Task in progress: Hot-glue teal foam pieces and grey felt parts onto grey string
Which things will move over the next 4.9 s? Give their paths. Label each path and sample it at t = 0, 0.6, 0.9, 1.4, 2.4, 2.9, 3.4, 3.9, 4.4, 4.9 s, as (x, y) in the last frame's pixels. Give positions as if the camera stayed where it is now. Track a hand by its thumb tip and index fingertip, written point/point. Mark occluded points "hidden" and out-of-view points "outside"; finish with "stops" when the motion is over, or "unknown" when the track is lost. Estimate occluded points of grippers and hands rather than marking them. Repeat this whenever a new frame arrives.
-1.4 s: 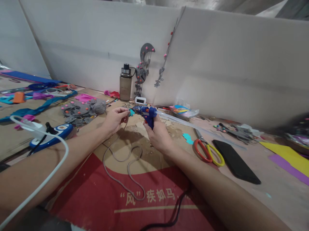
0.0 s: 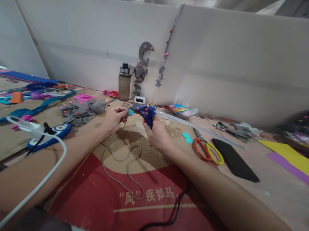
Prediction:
blue hot glue gun: (148, 113) (147, 113) (147, 113) (148, 113) (148, 113) (147, 113) (153, 111) (156, 120) (161, 125) (161, 125)
left hand: (131, 111)/(128, 112) (131, 112)/(128, 112) (130, 112)/(128, 112) (130, 111)/(128, 112) (130, 112)/(128, 112) (131, 112)/(128, 112) (130, 112)/(127, 112) (134, 116)/(131, 116) (134, 116)/(134, 115) (134, 114)/(134, 114)
right hand: (145, 122)/(144, 113) (144, 123)/(143, 114) (145, 122)/(144, 113) (145, 122)/(144, 113) (145, 122)/(144, 114) (145, 123)/(143, 114) (148, 121)/(148, 115) (157, 122)/(161, 123) (131, 121)/(139, 118) (137, 114)/(136, 115)

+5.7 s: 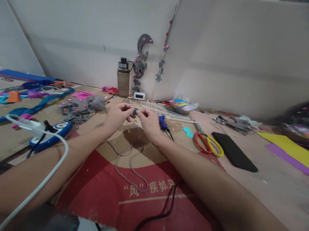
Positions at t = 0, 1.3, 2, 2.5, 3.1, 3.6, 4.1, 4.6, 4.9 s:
teal foam and grey felt star: (135, 112) (137, 115) (138, 117) (138, 116) (137, 116) (138, 115) (128, 108) stops
long grey string: (130, 162) (131, 161) (130, 162) (129, 162) (130, 162) (130, 161) (129, 162) (124, 167) (121, 159)
left hand: (136, 109)/(136, 111) (139, 112)/(138, 111) (138, 115)/(138, 116) (140, 113)/(139, 115) (137, 113)/(136, 115) (140, 114)/(137, 115) (128, 107)/(125, 107) stops
right hand: (138, 110)/(137, 115) (139, 112)/(138, 114) (139, 115)/(139, 117) (139, 114)/(140, 116) (138, 115)/(137, 116) (139, 114)/(139, 116) (136, 117)/(133, 121) (112, 149)/(110, 147) (123, 126)/(120, 124)

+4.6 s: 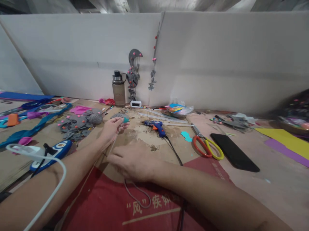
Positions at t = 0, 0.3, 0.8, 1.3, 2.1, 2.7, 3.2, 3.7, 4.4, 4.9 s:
blue hot glue gun: (158, 126) (158, 126) (155, 125) (156, 128) (156, 128) (157, 122) (148, 113) (146, 116) (144, 118) (144, 119)
teal foam and grey felt star: (126, 119) (126, 119) (123, 116) (116, 107) (104, 105) (122, 113) (123, 113) stops
long grey string: (127, 183) (123, 173) (134, 171) (131, 167) (101, 167) (127, 183) stops
left hand: (124, 119)/(123, 120) (124, 118)/(123, 119) (120, 114)/(120, 115) (113, 106)/(112, 106) (103, 105)/(103, 105) (120, 112)/(119, 112) (121, 112)/(121, 113) (124, 114)/(123, 114) stops
right hand: (112, 166)/(111, 163) (121, 143)/(118, 141) (154, 129)/(160, 129) (131, 131)/(137, 117) unknown

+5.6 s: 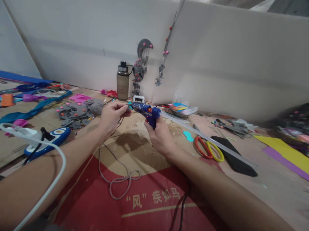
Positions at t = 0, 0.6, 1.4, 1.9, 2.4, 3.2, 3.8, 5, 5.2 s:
blue hot glue gun: (150, 112) (151, 112) (155, 115) (157, 117) (163, 123) stops
teal foam and grey felt star: (130, 106) (131, 107) (132, 107) (133, 110) (138, 112) (142, 115) (142, 116) (143, 118) (140, 117)
left hand: (130, 106)/(127, 107) (130, 107)/(128, 107) (131, 107)/(129, 109) (131, 110)/(130, 111) (135, 112)/(135, 113) (142, 114)/(141, 113) (142, 116)/(140, 117) (144, 118)/(141, 118) (140, 117)/(138, 116)

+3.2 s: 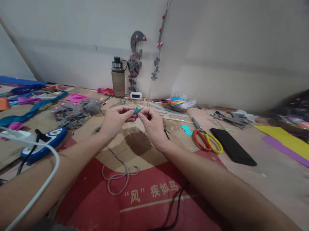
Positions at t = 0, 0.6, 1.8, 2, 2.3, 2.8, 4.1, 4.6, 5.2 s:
teal foam and grey felt star: (137, 111) (137, 113) (139, 115) (136, 114) (127, 110) (126, 111) (138, 119) stops
left hand: (137, 110)/(136, 110) (137, 112)/(135, 113) (139, 114)/(137, 114) (136, 113)/(134, 113) (127, 111)/(126, 111) (127, 110)/(125, 110) (140, 116)/(137, 117) (140, 115)/(139, 117) (141, 117)/(140, 119)
right hand: (139, 113)/(139, 114) (138, 113)/(141, 116) (140, 114)/(140, 117) (138, 116)/(138, 116) (141, 118)/(140, 124) (152, 117)/(158, 115) (141, 116)/(140, 117) (142, 116)/(142, 117) (143, 115)/(143, 117)

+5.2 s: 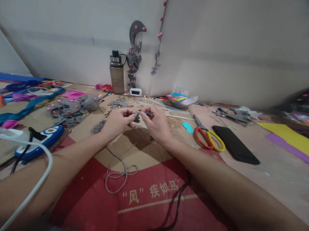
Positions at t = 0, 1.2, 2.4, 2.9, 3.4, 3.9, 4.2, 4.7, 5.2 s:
teal foam and grey felt star: (137, 117) (137, 119) (138, 116) (135, 121) (133, 121) (132, 125) (129, 127) (131, 126) (134, 126)
left hand: (140, 114)/(139, 117) (138, 118)/(138, 120) (136, 113)/(135, 111) (127, 114)/(126, 120) (130, 112)/(128, 116) (128, 110)/(129, 118) (129, 111)/(129, 118) (128, 116)/(129, 116) (128, 117)/(131, 116)
right hand: (142, 112)/(142, 114) (141, 114)/(143, 117) (144, 114)/(144, 118) (140, 119)/(141, 122) (140, 119)/(140, 123) (138, 123)/(138, 126) (136, 125)/(135, 126) (137, 124)/(137, 126) (139, 124)/(139, 127)

